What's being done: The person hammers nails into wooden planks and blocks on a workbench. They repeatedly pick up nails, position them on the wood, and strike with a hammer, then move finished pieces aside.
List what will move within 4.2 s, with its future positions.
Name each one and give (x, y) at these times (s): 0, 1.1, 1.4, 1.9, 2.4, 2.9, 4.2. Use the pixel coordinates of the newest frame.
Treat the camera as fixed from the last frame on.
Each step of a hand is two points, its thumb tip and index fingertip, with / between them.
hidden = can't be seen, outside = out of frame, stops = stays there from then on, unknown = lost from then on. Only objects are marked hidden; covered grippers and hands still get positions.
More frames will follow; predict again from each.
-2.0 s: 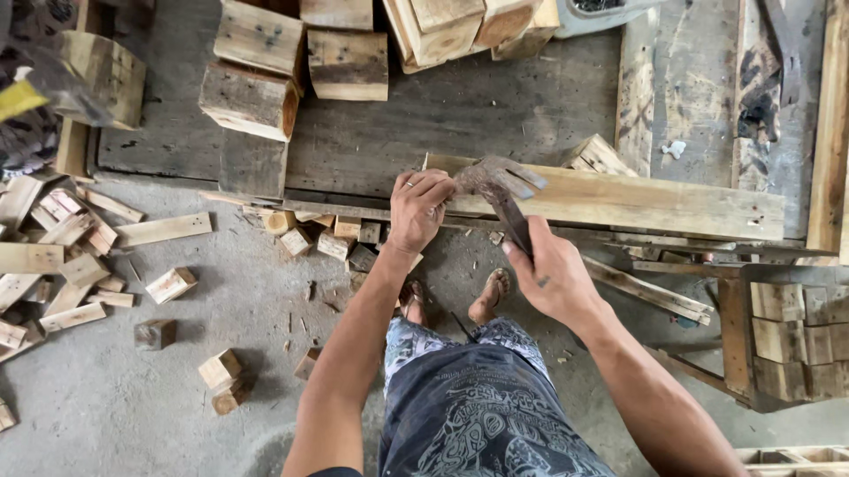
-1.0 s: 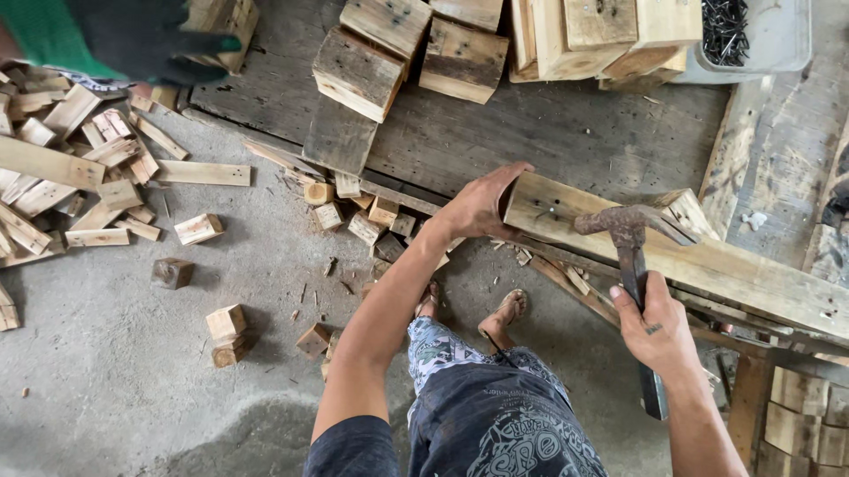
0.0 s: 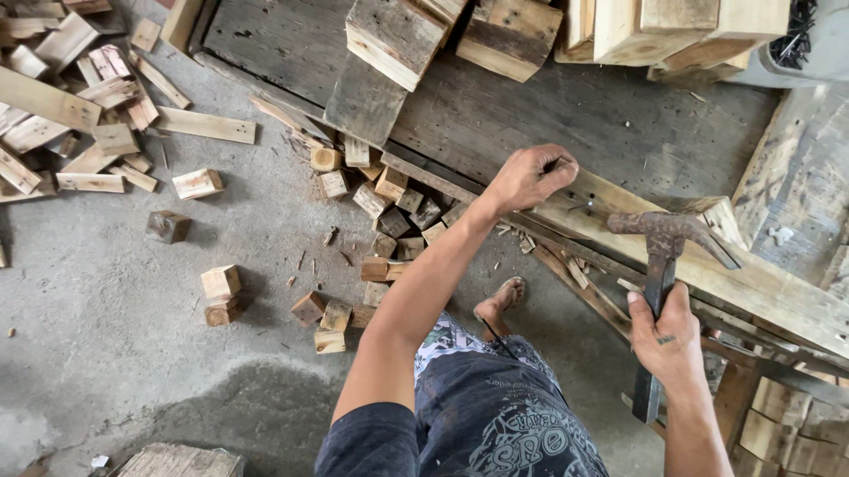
rusty claw hammer: (659, 278) (547, 289) (561, 315) (671, 292) (668, 293) (756, 297) outside
right hand: (634, 294)/(657, 298) (565, 309)/(569, 287) (565, 331)/(573, 305) (645, 317)/(649, 306) (640, 308)/(640, 299) (714, 335)/(721, 314) (783, 298)/(801, 289)

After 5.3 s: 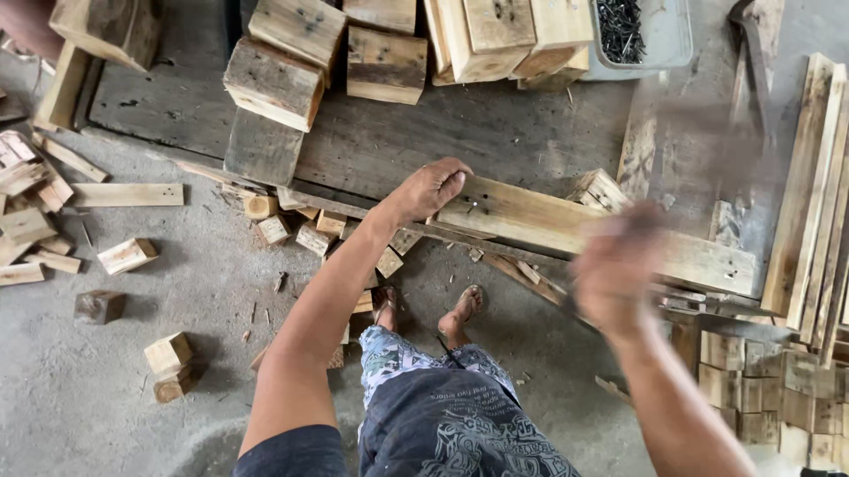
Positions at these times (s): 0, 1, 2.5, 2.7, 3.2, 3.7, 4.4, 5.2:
rusty claw hammer: (677, 186) (554, 220) (649, 159) (808, 222) (740, 269) (700, 228) (606, 316) (585, 340)
long wooden plank with nail holes: (584, 231) (603, 236) (582, 242) (577, 244) (582, 243) (583, 250) (599, 251) (581, 249)
left hand: (467, 177)/(475, 176) (461, 245)/(465, 173) (463, 245)/(474, 167) (460, 245)/(473, 170) (463, 246)/(481, 170) (460, 249)/(485, 171) (450, 249)/(467, 168) (426, 248)/(438, 181)
right hand: (583, 240)/(595, 230) (554, 231)/(560, 235) (636, 185)/(645, 187) (697, 210)/(707, 188) (733, 248)/(746, 218) (659, 263)/(667, 256) (589, 330)/(603, 323) (572, 355)/(584, 341)

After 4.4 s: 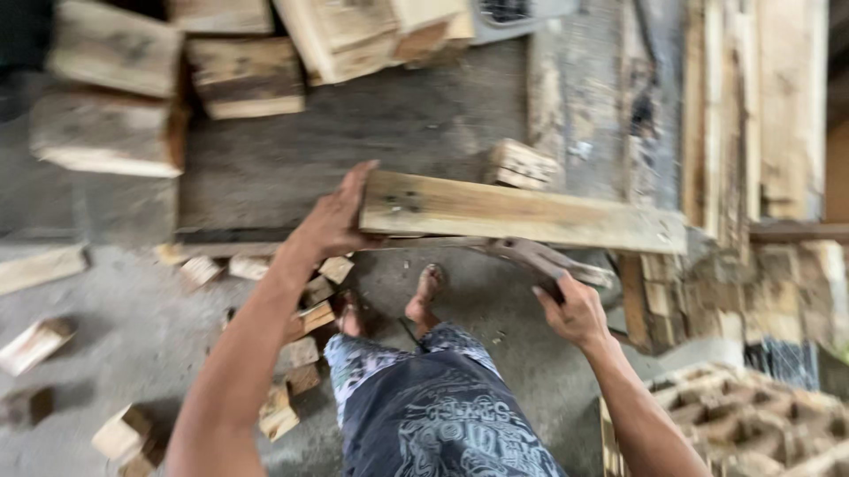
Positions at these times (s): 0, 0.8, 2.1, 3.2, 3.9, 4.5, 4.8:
rusty claw hammer: (547, 274) (532, 303) (442, 241) (603, 188) (537, 171) (538, 185) (550, 186)
long wooden plank with nail holes: (524, 216) (522, 215) (516, 228) (557, 215) (514, 217) (545, 206) (512, 214)
left hand: (379, 249)/(374, 162) (355, 254)/(348, 182) (382, 238)/(365, 164) (361, 251)/(346, 186) (323, 258)/(283, 196) outside outside
right hand: (534, 292)/(545, 281) (522, 321)/(531, 305) (450, 260)/(465, 243) (583, 206)/(609, 184) (533, 193)/(546, 190) (538, 205)/(548, 199) (542, 207)/(559, 205)

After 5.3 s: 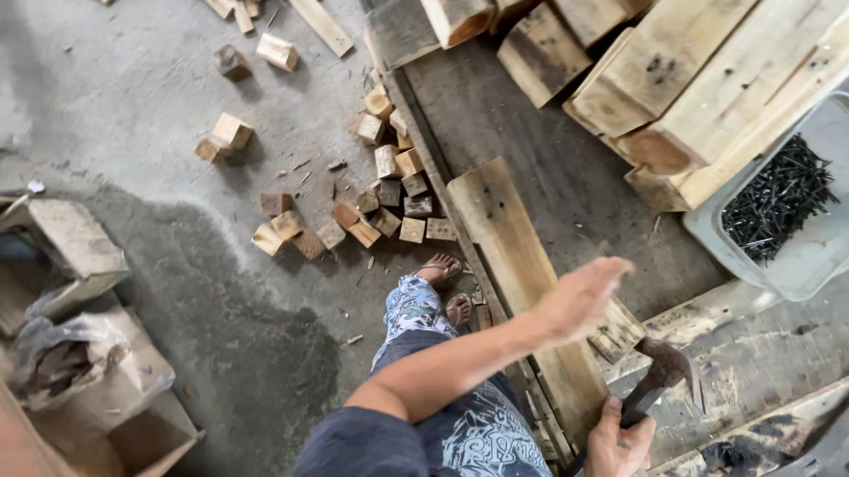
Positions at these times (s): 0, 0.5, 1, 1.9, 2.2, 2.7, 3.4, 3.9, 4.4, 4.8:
rusty claw hammer: (645, 394) (638, 396) (657, 407) (569, 234) (630, 241) (672, 284) (592, 249) (579, 252) (590, 245) outside
long wooden plank with nail holes: (550, 331) (553, 342) (568, 345) (568, 345) (568, 345) (568, 345) (569, 354) (563, 354) stops
dark metal nail: (606, 249) (492, 238) (480, 174) (505, 193) stops
left hand: (622, 281)/(640, 269) (509, 240)/(514, 229) (494, 181)/(491, 179) (510, 196)/(508, 190) (511, 198)/(513, 190) (569, 308)/(571, 292) (585, 327)/(585, 300) (580, 329)/(570, 308) (582, 326)/(572, 304) (583, 329)/(565, 312)
right hand: (611, 400)/(619, 420) (612, 395)/(619, 413) (630, 403)/(633, 401) (563, 260)/(583, 249) (583, 261)/(610, 245) (637, 309)/(654, 293) (579, 265)/(592, 254) (579, 251)/(576, 257) (582, 251)/(584, 256) (760, 317)/(766, 280)

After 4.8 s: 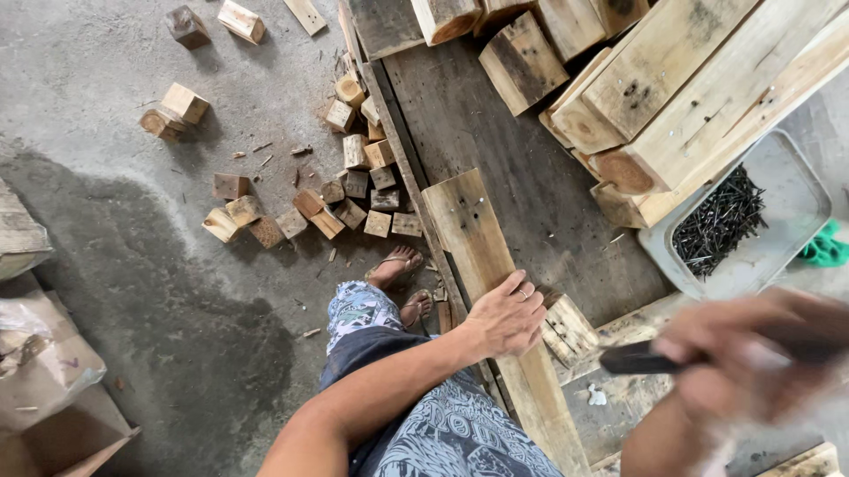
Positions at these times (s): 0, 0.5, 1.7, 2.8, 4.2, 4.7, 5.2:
rusty claw hammer: (783, 347) (808, 293) (557, 220) (543, 196) (827, 215) (687, 191) (622, 218)
left hand: (542, 332)/(526, 315) (544, 327)/(532, 309) (546, 322)/(533, 311) (565, 313)/(551, 297) (558, 315)/(544, 300) (553, 314)/(539, 304) (556, 325)/(545, 303)
right hand: (706, 336)/(713, 302) (736, 319)/(711, 282) (569, 250)/(584, 241) (563, 219)/(578, 196) (725, 262)/(709, 241) (666, 248)/(674, 227) (609, 255)/(623, 240)

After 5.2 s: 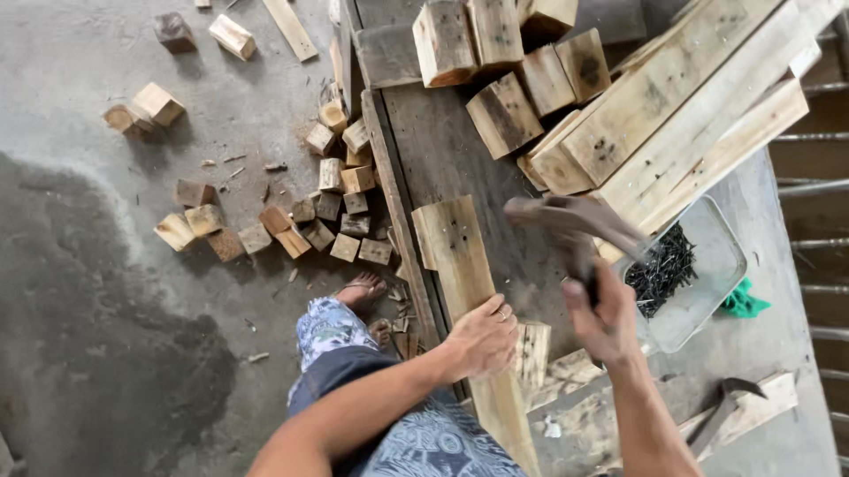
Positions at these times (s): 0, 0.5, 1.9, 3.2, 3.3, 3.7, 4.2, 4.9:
rusty claw hammer: (581, 258) (574, 271) outside outside outside outside outside outside
long wooden plank with nail holes: (494, 378) (496, 382) (456, 396) (462, 395) (462, 392) (464, 395) (460, 380) (471, 362)
cracked, dark-speckled wooden block: (532, 355) (532, 355) (491, 384) hidden hidden hidden hidden hidden
small bunch of dark nails: hidden hidden hidden hidden hidden (655, 289) (611, 302) (501, 316)
left hand: (518, 354)/(508, 333) (514, 349)/(503, 332) (472, 352)/(468, 344) (643, 302)/(639, 299) (653, 306)/(652, 300) (665, 300)/(663, 298) (639, 291)/(639, 302) (499, 318)/(516, 318)
right hand: (569, 289)/(580, 278) (563, 283)/(565, 268) outside (499, 467)/outside (499, 467)/outside (501, 472)/outside outside outside

